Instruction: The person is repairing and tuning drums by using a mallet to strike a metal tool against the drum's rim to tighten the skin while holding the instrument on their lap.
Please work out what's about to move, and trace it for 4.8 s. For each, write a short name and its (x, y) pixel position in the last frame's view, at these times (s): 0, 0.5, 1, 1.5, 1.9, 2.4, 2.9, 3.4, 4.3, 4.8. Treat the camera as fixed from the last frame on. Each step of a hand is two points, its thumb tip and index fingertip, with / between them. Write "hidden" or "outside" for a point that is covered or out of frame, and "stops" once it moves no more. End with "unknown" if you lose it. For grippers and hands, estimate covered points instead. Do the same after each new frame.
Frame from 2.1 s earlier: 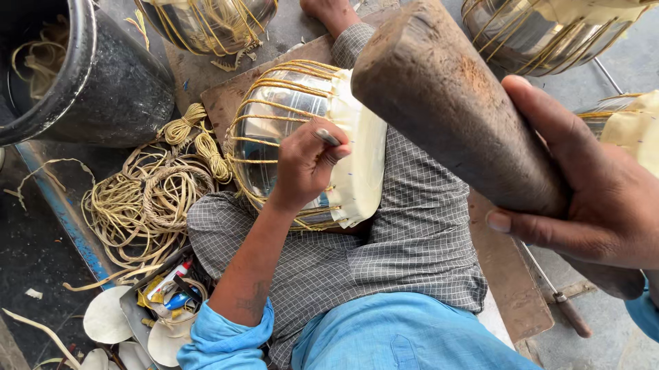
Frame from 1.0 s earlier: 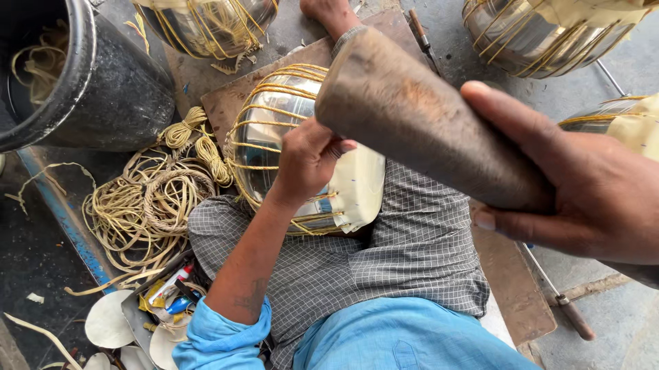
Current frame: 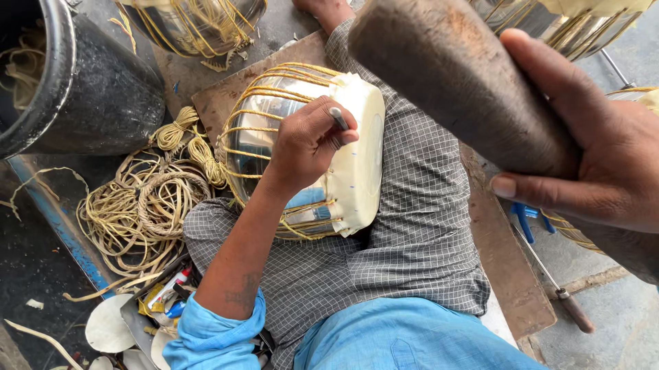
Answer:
wooden club mallet: (505, 121) (484, 132) (464, 142) (511, 82) (455, 147) (495, 100) (449, 127) (404, 120) (387, 102) (452, 124)
thin metal punch: (338, 120) (347, 128) (350, 122) (352, 116) (355, 114) (358, 111) (243, 123) (166, 131) (310, 149) (338, 156)
left hand: (357, 133)/(346, 129) (364, 138)/(353, 131) (369, 140)/(363, 133) (367, 133)/(356, 122) (361, 135)/(361, 114) (372, 125)/(360, 116) (364, 129)/(363, 112) (164, 121)/(170, 123) (330, 160)/(323, 156) (355, 167)/(345, 162)
right hand: (498, 193)/(508, 36) (492, 208)/(494, 51) (472, 199)/(445, 75) (492, 176)/(507, 28) (471, 197)/(443, 90) (495, 166)/(500, 21) (466, 180)/(440, 73) (395, 110)/(398, 90) (372, 113)/(381, 71) (441, 162)/(441, 92)

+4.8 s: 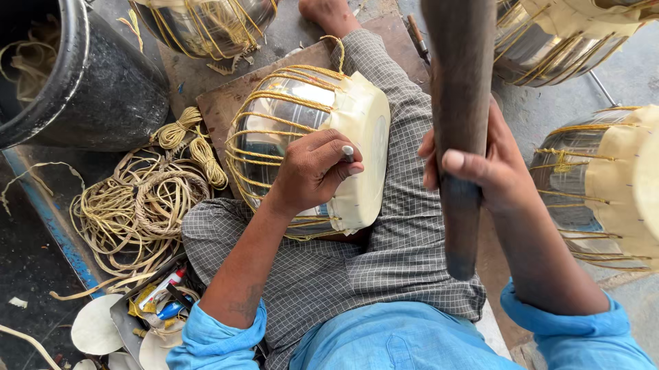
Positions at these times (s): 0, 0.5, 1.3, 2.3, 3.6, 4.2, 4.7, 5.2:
wooden club mallet: (461, 123) (443, 160) (487, 138) (462, 139) (442, 144) (502, 94) (476, 133) (541, 57)
thin metal punch: (347, 153) (347, 149) (348, 142) hidden hidden (365, 117) (367, 112) (369, 107)
left hand: (364, 165)/(354, 159) (359, 169)/(358, 152) (365, 150)/(352, 146) (364, 144)/(359, 133) (365, 139)/(368, 117) (377, 128)/(370, 121) (372, 129)/(372, 117) (380, 125)/(373, 116)
right hand: (450, 159)/(450, 93) (438, 238)/(488, 95) (483, 213)/(494, 54) (468, 206)/(467, 53) (459, 189)/(434, 84) (505, 170)/(525, 32) (476, 185)/(459, 66) (511, 137)/(537, 14)

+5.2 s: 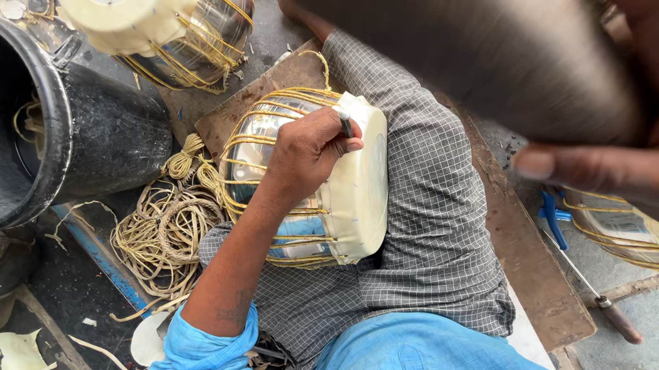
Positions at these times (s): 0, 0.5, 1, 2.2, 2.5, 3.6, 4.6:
wooden club mallet: (525, 62) (438, 105) (392, 110) (414, 162) (406, 220) (439, 227) (448, 232)
thin metal punch: (346, 125) (254, 165) (210, 184) (330, 204) (335, 200) (331, 189) (336, 174)
left hand: (361, 143)/(352, 135) (275, 98)/(277, 98) (203, 184)/(212, 185) (347, 210)/(336, 203) (347, 208)/(340, 195) (346, 195)/(335, 191) (351, 182)/(338, 177)
right hand: (497, 160)/(516, 8) (420, 128)/(412, 79) (370, 132)/(379, 91) (391, 207)/(407, 108) (434, 297)/(444, 186) (453, 313)/(467, 164) (442, 305)/(499, 142)

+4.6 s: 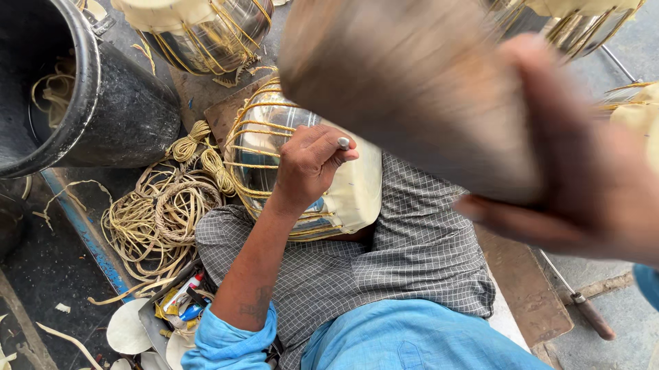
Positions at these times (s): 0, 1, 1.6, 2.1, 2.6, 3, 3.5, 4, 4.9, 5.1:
wooden club mallet: (453, 108) (465, 62) (485, 110) (445, 133) (485, 84) (440, 122) (396, 121) (374, 108) (434, 136) (422, 155)
thin metal punch: (343, 144) (345, 135) (344, 120) (348, 115) (351, 110) (253, 136) (175, 157) (184, 191) (336, 164) (339, 167)
left hand: (356, 152)/(345, 147) (358, 143)/(347, 139) (359, 132)/(351, 126) (355, 133)/(352, 119) (366, 125)/(357, 119) (364, 131)/(358, 121) (183, 151)/(189, 153) (186, 179)/(197, 181) (350, 174)/(341, 167) (353, 176)/(341, 166)
right hand: (445, 194)/(492, 7) (436, 178)/(414, 41) (476, 172)/(471, 33) (449, 184)/(423, 79) (475, 154)/(474, 8) (444, 159)/(421, 68) (382, 109)/(390, 88) (353, 131)/(369, 74) (414, 186)/(430, 95) (418, 218)/(437, 107)

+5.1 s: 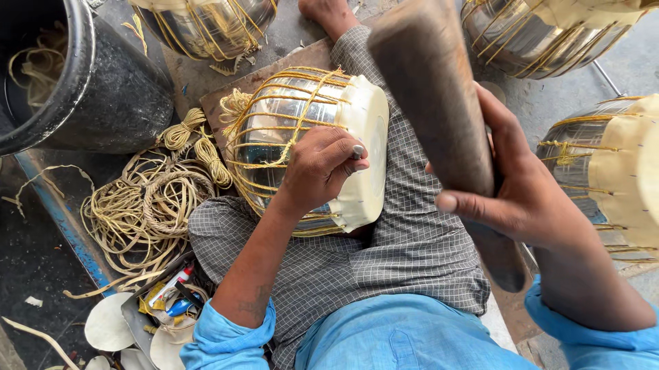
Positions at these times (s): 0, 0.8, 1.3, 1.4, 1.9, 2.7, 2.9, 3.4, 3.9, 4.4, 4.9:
wooden club mallet: (455, 144) (484, 165) (445, 173) (451, 170) (486, 143) (505, 124) (493, 120) (501, 75) (517, 121) (492, 119) (488, 100)
thin metal punch: (357, 153) (345, 138) (348, 134) (348, 133) (351, 129) (342, 115) (351, 121) (361, 119) (352, 99) (354, 113) (362, 127)
left hand: (371, 163)/(360, 152) (361, 145)/(352, 142) (357, 150)/(358, 134) (350, 148)/(353, 133) (366, 139)/(358, 134) (364, 124)/(358, 120) (367, 129)/(363, 123) (372, 133)/(363, 127) (364, 119)/(361, 111) (371, 126)/(365, 121) (377, 135)/(374, 124)
right hand: (447, 209)/(473, 96) (476, 216)/(486, 90) (425, 211)/(401, 97) (441, 214)/(423, 106) (487, 203)/(495, 74) (491, 166)/(505, 48) (488, 172)/(494, 53) (460, 172)/(452, 33) (501, 181)/(502, 53) (492, 181)/(489, 66) (500, 152)/(501, 63)

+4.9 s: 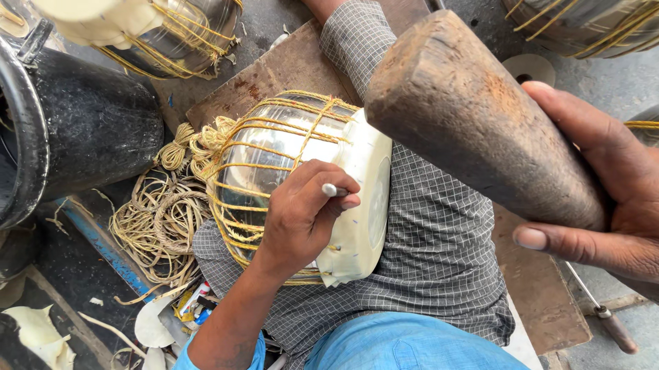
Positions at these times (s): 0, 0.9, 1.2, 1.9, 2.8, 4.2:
wooden club mallet: (510, 154) (513, 175) (453, 213) (454, 168) stops
thin metal punch: (335, 191) (343, 189) (348, 187) (360, 182) (367, 183) (362, 178)
left hand: (356, 197)/(348, 190) (357, 197)/(352, 189) (344, 192)/(352, 174) (370, 175)/(368, 164) (379, 179)/(375, 168) (378, 178)/(370, 174)
right hand: (520, 233)/(535, 95) (536, 261)/(551, 111) (487, 272)/(452, 149) (442, 193)/(450, 127) (444, 191)/(443, 133) (441, 197)/(440, 137)

